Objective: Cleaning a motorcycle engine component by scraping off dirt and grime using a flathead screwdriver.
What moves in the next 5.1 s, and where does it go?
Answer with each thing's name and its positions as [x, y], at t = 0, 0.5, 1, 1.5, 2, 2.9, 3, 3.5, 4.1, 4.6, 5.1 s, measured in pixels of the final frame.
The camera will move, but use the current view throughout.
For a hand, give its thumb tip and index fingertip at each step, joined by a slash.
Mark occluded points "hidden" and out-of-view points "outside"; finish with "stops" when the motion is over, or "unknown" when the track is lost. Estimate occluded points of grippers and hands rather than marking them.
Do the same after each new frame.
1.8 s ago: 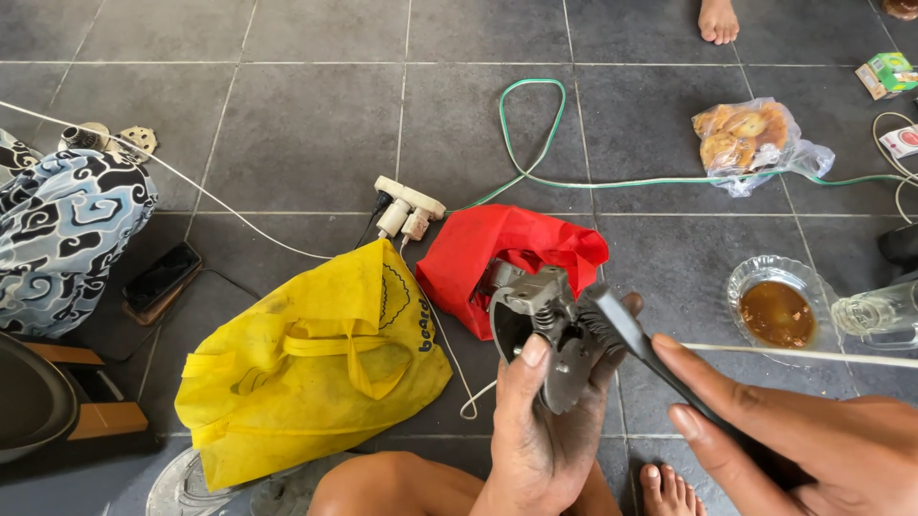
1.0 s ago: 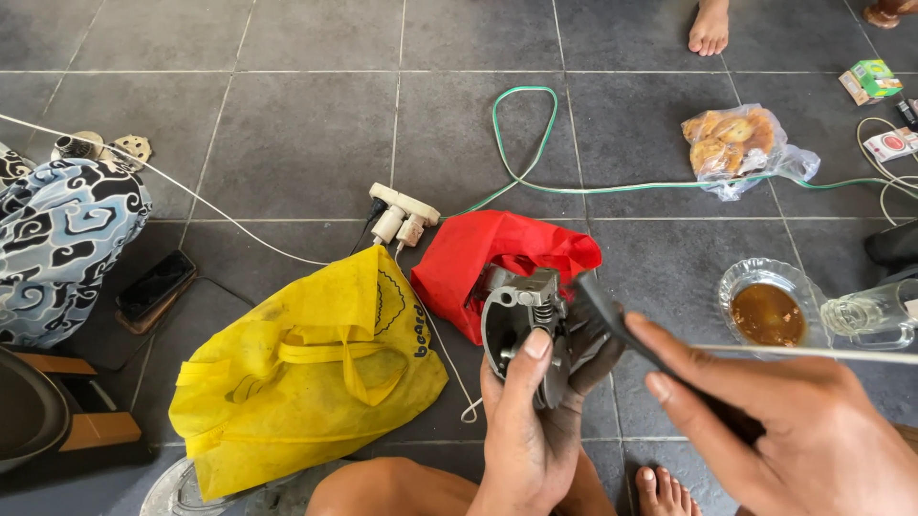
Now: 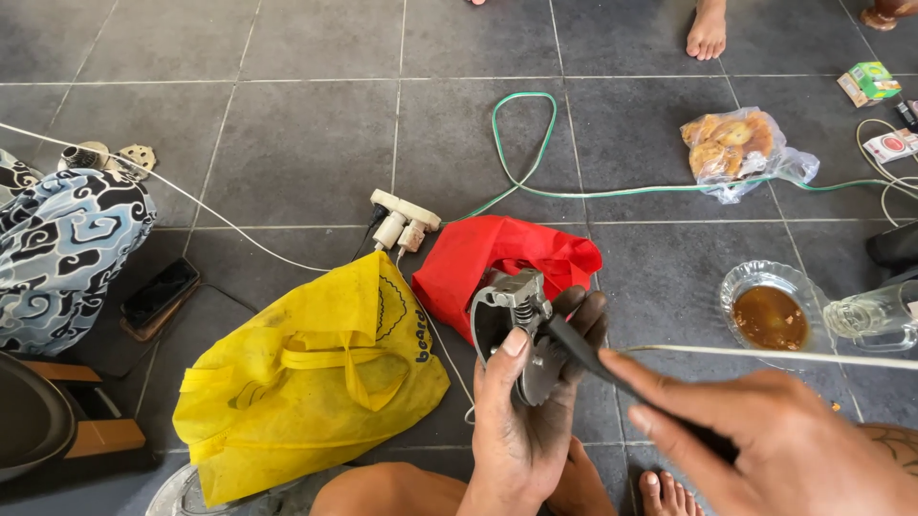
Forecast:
grey metal engine part with spring: [516, 330] [528, 341] [550, 350] [532, 340] [544, 338] [546, 343] [533, 337] [538, 340] [530, 336] [541, 339] [519, 325]
black cleaning brush: [631, 387] [678, 339] [670, 326] [639, 373] [621, 363] [617, 363] [604, 378] [604, 376] [594, 381] [606, 377] [640, 352]
left hand: [521, 336]/[546, 296] [504, 330]/[564, 301] [528, 335]/[586, 313] [523, 350]/[579, 286] [549, 353]/[591, 293] [555, 352]/[582, 296] [544, 347]/[580, 295] [550, 345]/[587, 302] [542, 340]/[590, 298] [532, 335]/[592, 294] [505, 316]/[544, 294]
right hand: [645, 416]/[603, 344] [691, 370]/[659, 309] [693, 356]/[659, 305] [655, 404]/[620, 329] [618, 405]/[598, 324] [605, 385]/[571, 317] [599, 396]/[557, 329] [597, 396]/[556, 334] [590, 397]/[553, 332] [607, 391]/[584, 328] [620, 367]/[600, 293]

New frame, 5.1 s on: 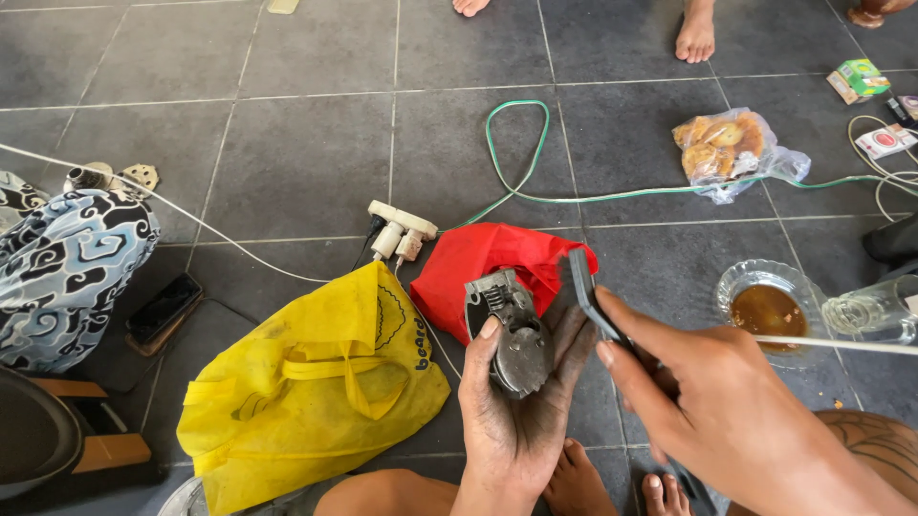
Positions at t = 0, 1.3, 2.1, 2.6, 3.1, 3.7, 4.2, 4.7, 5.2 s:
grey metal engine part with spring: [508, 330] [473, 324] [486, 331] [479, 321] [452, 322] [459, 322] [474, 326] [475, 321] [480, 328]
black cleaning brush: [625, 353] [546, 407] [551, 410] [524, 385] [496, 377] [510, 389] [536, 379] [535, 369] [559, 371]
left hand: [494, 322]/[532, 299] [454, 336]/[521, 297] [495, 335]/[513, 294] [482, 334]/[514, 291] [433, 335]/[493, 292] [461, 334]/[500, 292] [481, 335]/[482, 288] [477, 332]/[490, 289] [450, 329]/[495, 293]
right hand: [606, 368]/[585, 296] [579, 460]/[547, 377] [576, 469]/[560, 389] [529, 464]/[541, 378] [510, 469]/[506, 375] [530, 468]/[530, 373] [558, 460]/[539, 375] [559, 458]/[538, 369] [576, 437]/[537, 354]

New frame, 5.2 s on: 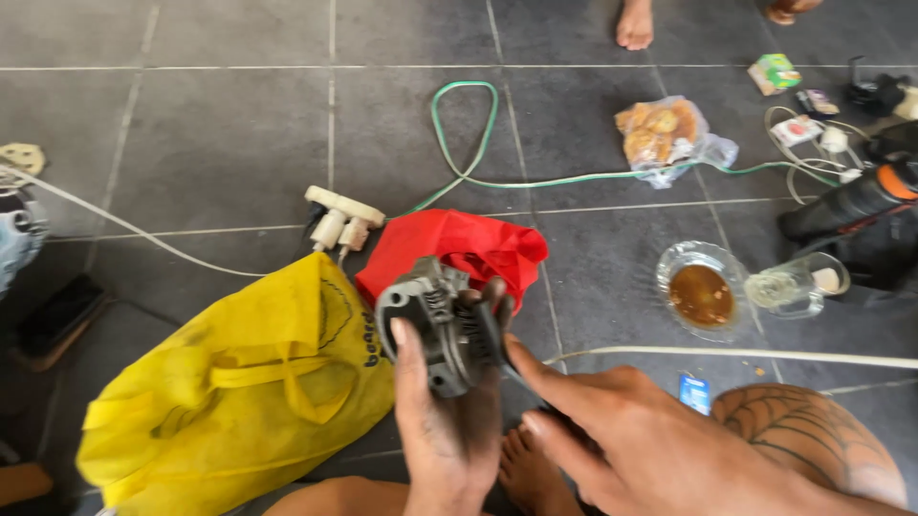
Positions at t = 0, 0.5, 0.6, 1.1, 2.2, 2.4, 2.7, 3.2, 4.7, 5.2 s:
grey metal engine part with spring: [429, 325] [444, 319] [447, 313] [441, 305] [432, 310] [442, 311] [449, 309] [449, 314] [425, 315] [465, 315]
black cleaning brush: [514, 367] [561, 366] [552, 373] [534, 386] [509, 370] [509, 350] [504, 339] [503, 355] [493, 356] [507, 331]
left hand: [396, 328]/[445, 286] [381, 320]/[415, 271] [389, 316]/[426, 271] [395, 319]/[438, 269] [418, 343]/[410, 272] [427, 346]/[425, 275] [433, 341]/[423, 275] [444, 338]/[420, 283] [431, 328]/[391, 288] [474, 339]/[431, 295]
right hand: [532, 436]/[491, 349] [582, 422]/[551, 331] [584, 430]/[552, 326] [568, 438]/[530, 351] [562, 441]/[524, 367] [552, 420]/[521, 351] [552, 419]/[520, 349] [551, 443]/[523, 361] [520, 467]/[507, 364] [546, 439]/[517, 340]

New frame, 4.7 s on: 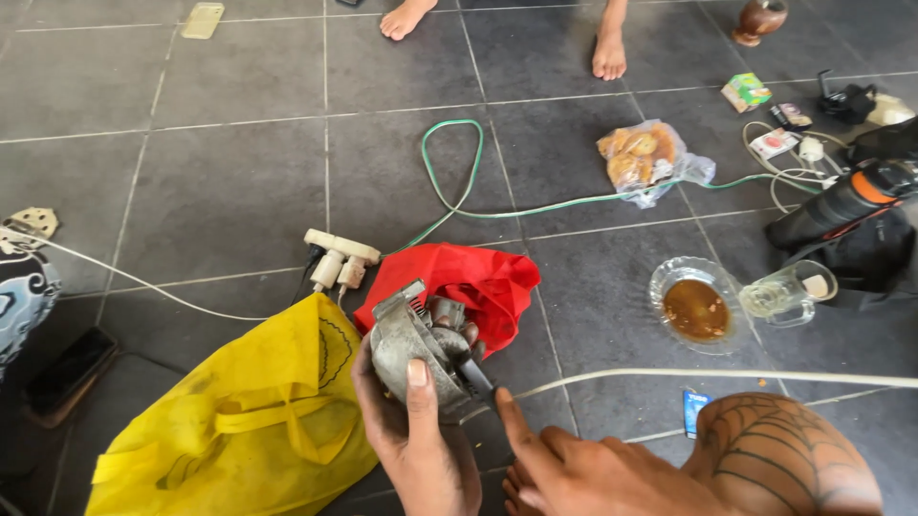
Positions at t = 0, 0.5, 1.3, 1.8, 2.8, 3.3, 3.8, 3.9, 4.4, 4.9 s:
grey metal engine part with spring: [415, 354] [451, 352] [453, 355] [434, 349] [436, 354] [449, 353] [442, 351] [440, 350] [442, 350] [424, 353]
black cleaning brush: [486, 388] [498, 363] [502, 369] [499, 384] [498, 378] [504, 352] [491, 363] [489, 360] [485, 353] [478, 370]
left hand: [419, 367]/[382, 330] [460, 375]/[419, 334] [457, 365]/[427, 333] [443, 359]/[413, 332] [444, 360]/[414, 331] [459, 363]/[417, 334] [446, 363]/[404, 332] [445, 365]/[400, 334] [447, 367]/[401, 331] [427, 363]/[387, 329]
right hand: [519, 498]/[500, 395] [542, 468]/[508, 371] [542, 478]/[515, 383] [538, 478]/[512, 386] [541, 483]/[513, 389] [544, 465]/[513, 368] [520, 473]/[506, 369] [519, 475]/[503, 371] [519, 468]/[499, 365] [521, 473]/[493, 372]

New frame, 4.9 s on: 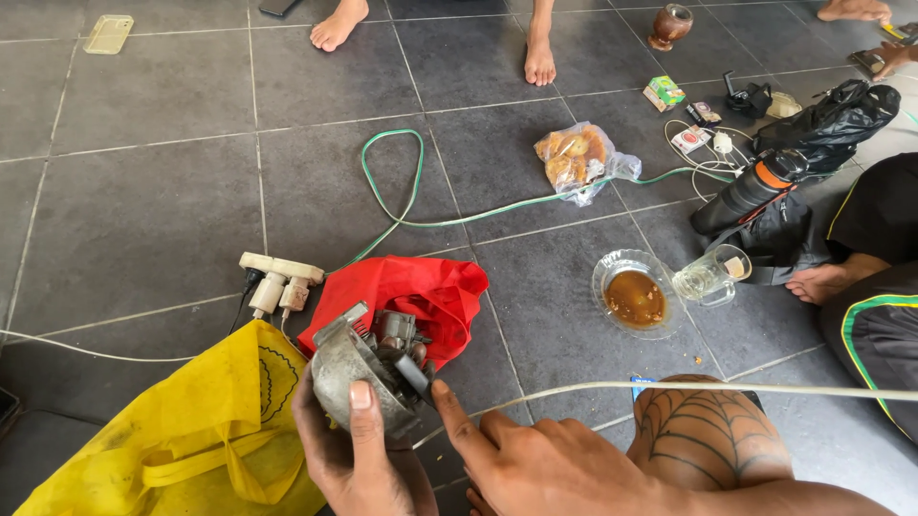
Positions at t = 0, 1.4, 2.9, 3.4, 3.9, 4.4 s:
grey metal engine part with spring: [360, 378] [338, 383] stops
left hand: [361, 389]/[321, 356] [328, 402]/[289, 365] [322, 398]/[286, 362] [320, 398]/[287, 359] [316, 398]/[287, 362] [328, 402]/[294, 364]
right hand: [471, 487]/[438, 387] [468, 463]/[429, 379] [467, 479]/[426, 401] [471, 477]/[426, 401] [467, 477]/[427, 401] [476, 480]/[432, 401]

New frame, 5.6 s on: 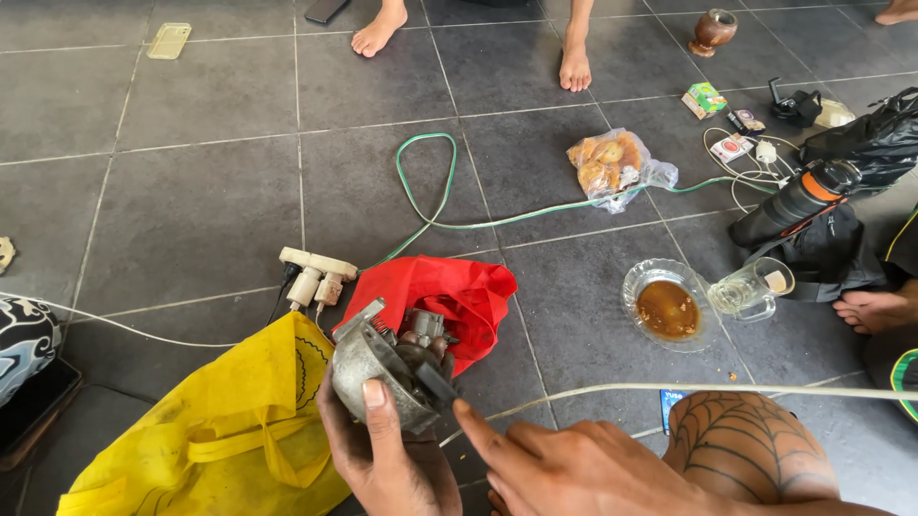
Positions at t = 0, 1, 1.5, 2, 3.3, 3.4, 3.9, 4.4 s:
grey metal engine part with spring: [383, 373] [394, 373] [387, 370] [412, 370] [369, 380] [377, 379] [384, 384] [392, 385]
black cleaning brush: [446, 393] [451, 387] [451, 400] [452, 379] [442, 411] [441, 402] [444, 391] [458, 423]
left hand: [375, 386]/[344, 348] [391, 389]/[356, 347] [385, 386]/[352, 341] [407, 387]/[372, 344] [348, 391]/[354, 337] [360, 396]/[369, 342] [363, 401]/[365, 363] [367, 390]/[398, 352]
right hand: [503, 492]/[460, 414] [505, 485]/[461, 404] [507, 496]/[461, 410] [504, 487]/[459, 394] [515, 510]/[459, 431] [507, 512]/[458, 423] [509, 486]/[457, 404] [528, 484]/[468, 428]

